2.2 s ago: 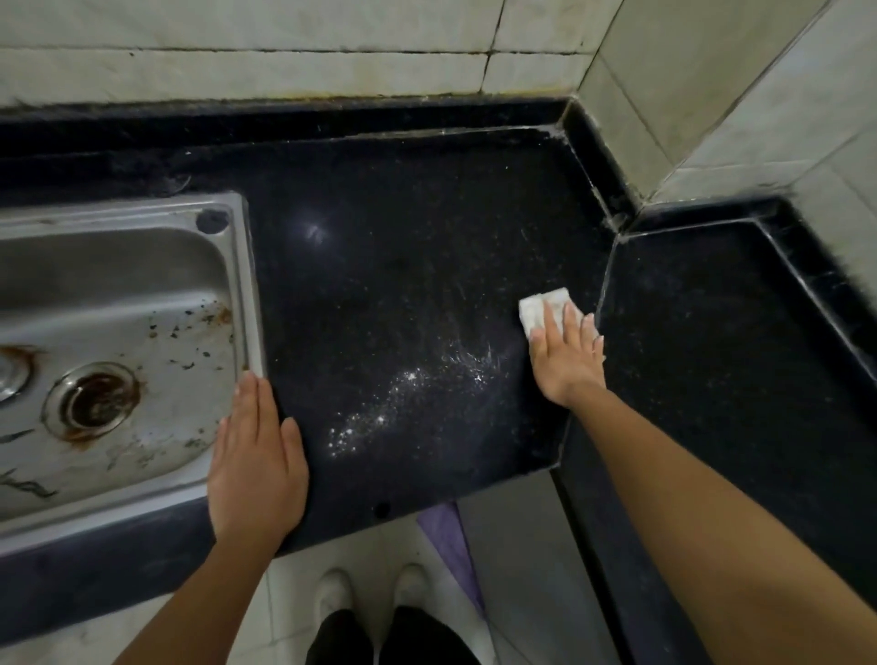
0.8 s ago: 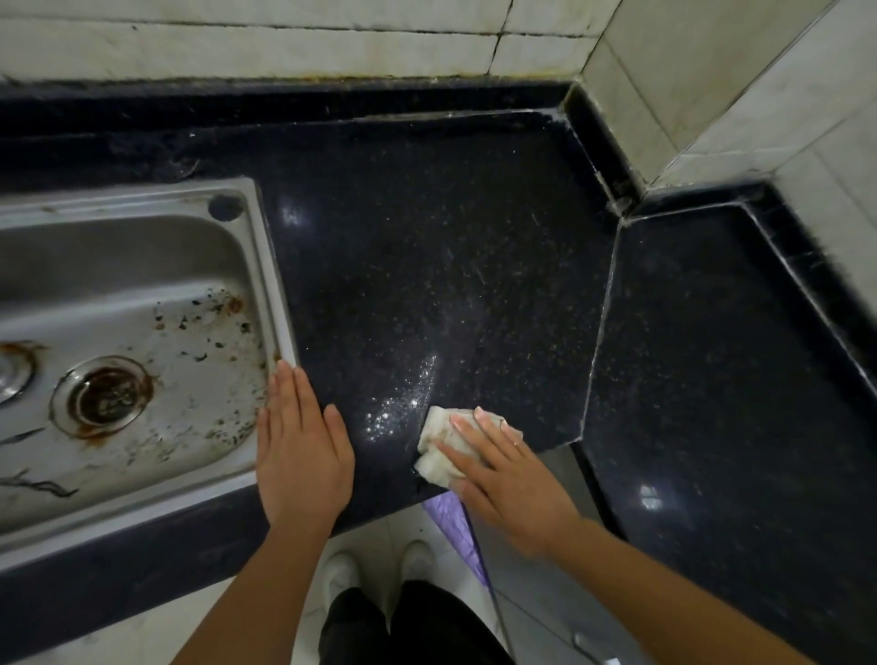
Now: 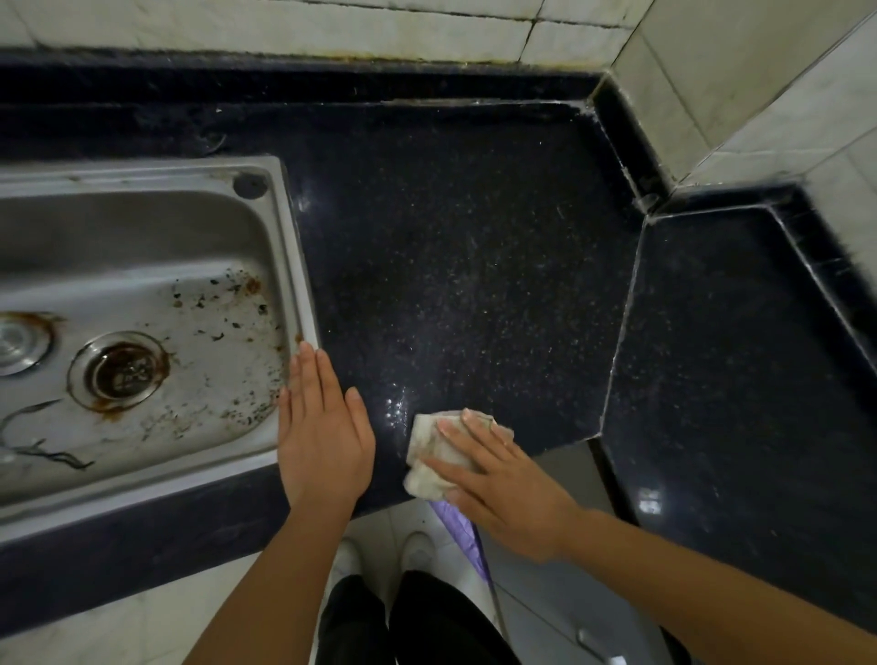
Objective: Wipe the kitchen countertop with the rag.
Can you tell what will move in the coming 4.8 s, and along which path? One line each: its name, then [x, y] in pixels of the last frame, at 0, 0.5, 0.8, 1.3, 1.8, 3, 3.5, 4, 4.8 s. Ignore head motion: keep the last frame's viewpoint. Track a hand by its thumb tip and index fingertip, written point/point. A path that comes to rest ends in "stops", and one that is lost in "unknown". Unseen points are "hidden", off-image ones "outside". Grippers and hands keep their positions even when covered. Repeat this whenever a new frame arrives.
white rag: [441, 450] [405, 303] [416, 473] [436, 405] [588, 403] [515, 348] [416, 319] [341, 237] [499, 363]
left hand: [350, 393]/[315, 354] [348, 390]/[315, 352] [348, 390]/[313, 352] [344, 443]/[321, 380] [352, 437]/[322, 379] [353, 442]/[321, 380] [357, 434]/[323, 381] [350, 433]/[317, 390] [338, 497]/[313, 416]
right hand: [450, 491]/[422, 453] [403, 331]/[394, 292] [428, 507]/[393, 476] [424, 439]/[428, 398] [586, 426]/[596, 389] [507, 367]/[510, 350] [419, 339]/[402, 301] [335, 262]/[329, 227] [496, 388]/[486, 358]

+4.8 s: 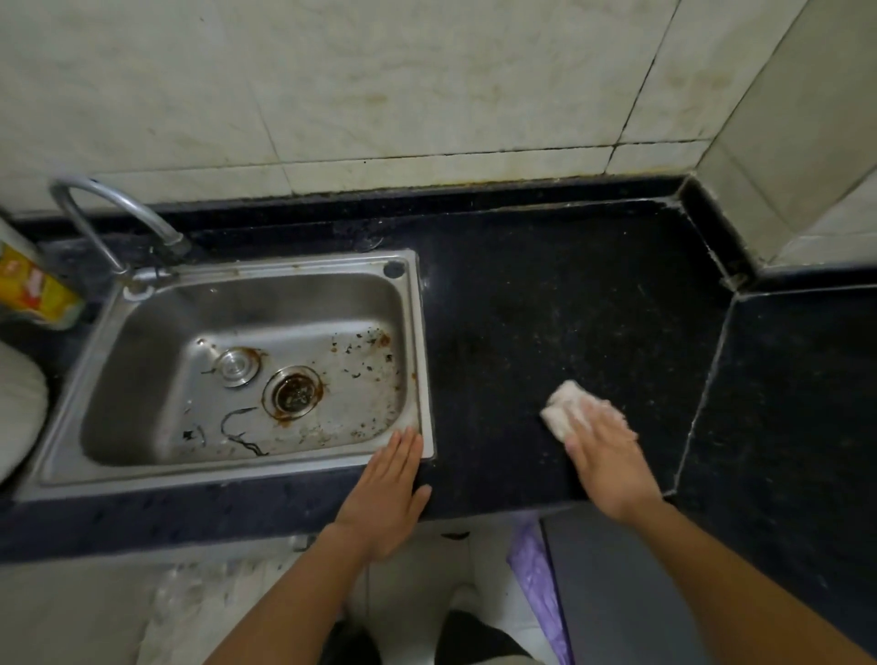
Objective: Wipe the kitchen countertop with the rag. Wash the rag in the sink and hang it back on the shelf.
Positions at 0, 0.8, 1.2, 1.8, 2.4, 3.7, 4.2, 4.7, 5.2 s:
white rag: [570, 410] [413, 484] [274, 364] [227, 310] [218, 301] [230, 314] [227, 313] [232, 305] [235, 309]
left hand: [429, 483]/[418, 429] [266, 492]/[307, 442] [227, 397]/[241, 364] [155, 261]/[140, 247] [149, 254]/[163, 261] [208, 294]/[220, 295] [201, 288]/[214, 292] [219, 289]/[224, 296] [204, 274]/[229, 299]
right hand: [565, 429]/[561, 407] [405, 504]/[415, 486] [274, 361]/[265, 371] [231, 289]/[226, 298] [227, 282]/[218, 289] [246, 291]/[248, 308] [237, 304]/[242, 303] [244, 284]/[246, 300] [241, 294]/[239, 295]

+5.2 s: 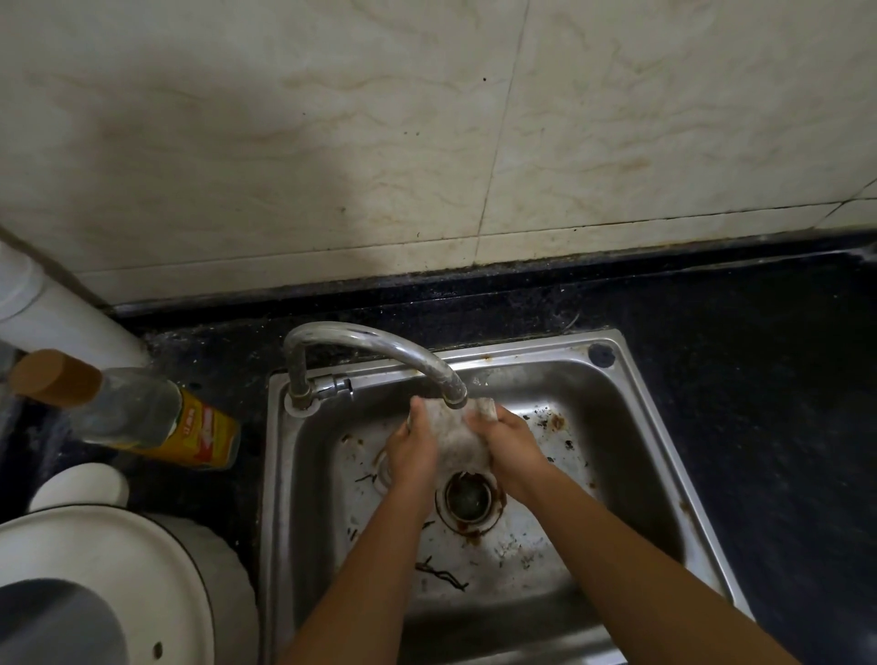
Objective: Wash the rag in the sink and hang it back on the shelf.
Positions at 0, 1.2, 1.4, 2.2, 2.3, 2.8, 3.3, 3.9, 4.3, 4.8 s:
white rag: [456, 433] [465, 447] [458, 446] [454, 450] [456, 449] [481, 460] [467, 450] [442, 451] [449, 444] [452, 447]
left hand: [417, 393]/[428, 412] [437, 398]/[448, 426] [454, 420]/[446, 427] [445, 401]/[439, 425] [436, 397]/[440, 423] [467, 403]/[474, 417] [458, 412]/[463, 417] [417, 411]/[425, 416] [417, 396]/[431, 404] [428, 406]/[451, 422]
right hand: [465, 415]/[455, 413] [466, 432]/[455, 424] [465, 429]/[452, 426] [455, 433]/[446, 425] [457, 432]/[446, 424] [491, 443]/[484, 434] [472, 404]/[463, 414] [437, 419]/[433, 420] [454, 390]/[444, 416] [451, 404]/[446, 420]

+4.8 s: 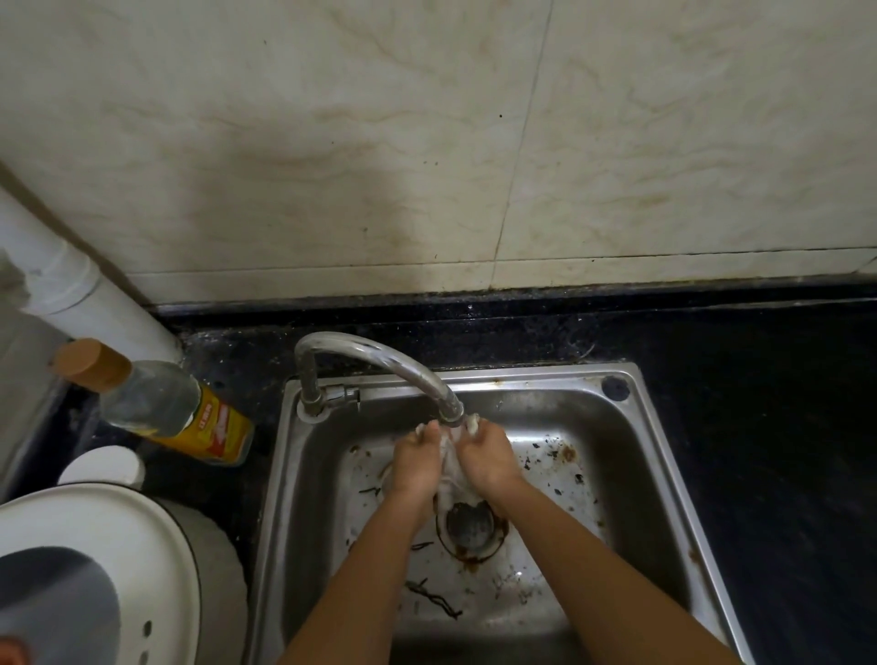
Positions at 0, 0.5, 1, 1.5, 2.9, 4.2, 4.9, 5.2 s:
white rag: [451, 466] [472, 467] [453, 446] [445, 456] [449, 450] [451, 450] [453, 466] [454, 454]
left hand: [430, 423]/[453, 441] [459, 419]/[469, 431] [441, 438]/[445, 445] [418, 402]/[429, 448] [432, 428]/[421, 425] [426, 406]/[444, 432] [436, 440]/[454, 445] [443, 426]/[458, 426]
right hand: [454, 423]/[447, 438] [463, 420]/[458, 435] [469, 410]/[463, 412] [436, 453]/[429, 435] [449, 427]/[461, 426] [458, 411]/[450, 435] [455, 491]/[445, 473] [488, 448]/[480, 434]

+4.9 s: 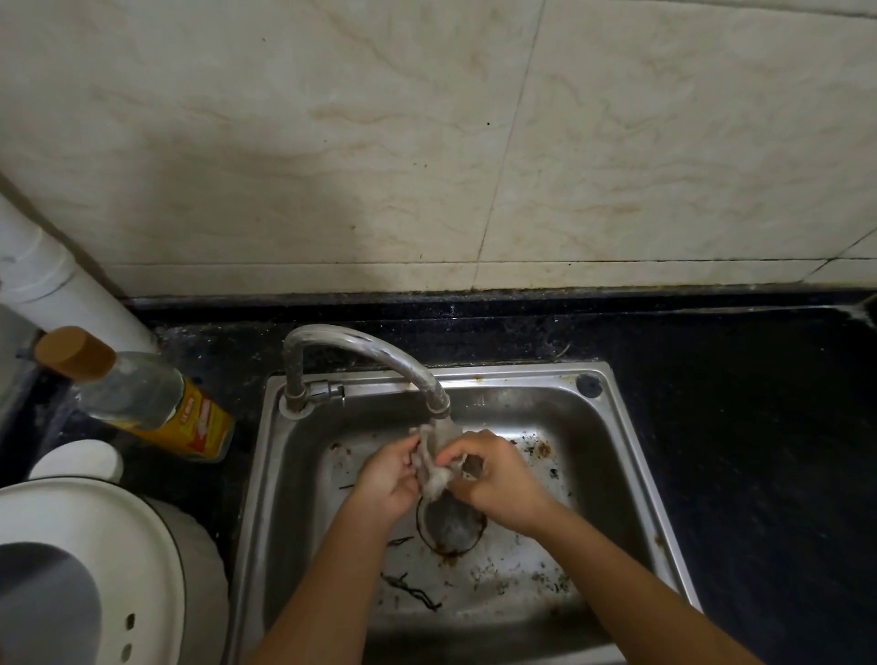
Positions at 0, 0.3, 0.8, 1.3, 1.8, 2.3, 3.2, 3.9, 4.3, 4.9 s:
left hand: [420, 434]/[437, 439] [428, 420]/[442, 420] [429, 416]/[433, 413] [423, 419]/[432, 433] [426, 411]/[422, 414] [416, 408]/[416, 395] [403, 406]/[415, 421] [415, 414]/[429, 430] [429, 405]/[454, 433] [428, 413]/[452, 436]
right hand: [439, 482]/[430, 465] [471, 441]/[463, 428] [447, 422]/[447, 425] [453, 413]/[444, 421] [456, 422]/[446, 425] [476, 409]/[427, 428] [440, 406]/[428, 425] [447, 429]/[438, 435] [447, 410]/[451, 457] [443, 413]/[443, 452]

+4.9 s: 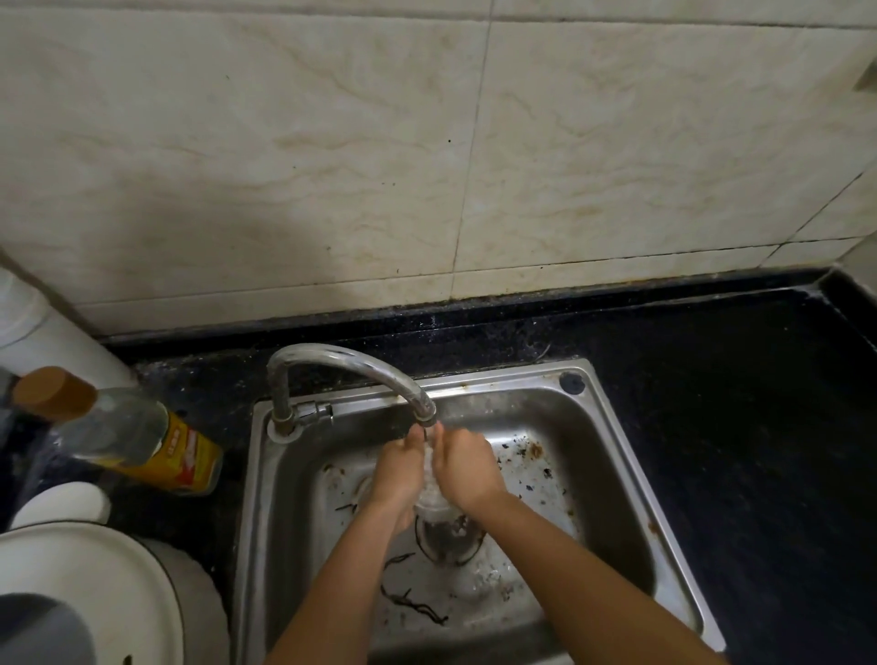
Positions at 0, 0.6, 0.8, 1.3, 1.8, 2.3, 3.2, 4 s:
white rag: [430, 485] [420, 456] [426, 453] [416, 484] [414, 468] [428, 457] [425, 465] [424, 451]
left hand: [416, 424]/[442, 444] [387, 422]/[412, 435] [404, 421]/[418, 424] [405, 412]/[430, 443] [403, 425]/[427, 438] [427, 429]/[436, 433] [416, 422]/[438, 440] [346, 425]/[324, 402]
right hand: [431, 422]/[434, 460] [425, 431]/[417, 427] [444, 414]/[422, 426] [415, 426]/[409, 459] [417, 431]/[419, 461] [434, 428]/[410, 459] [435, 417]/[432, 450] [426, 419]/[422, 443]

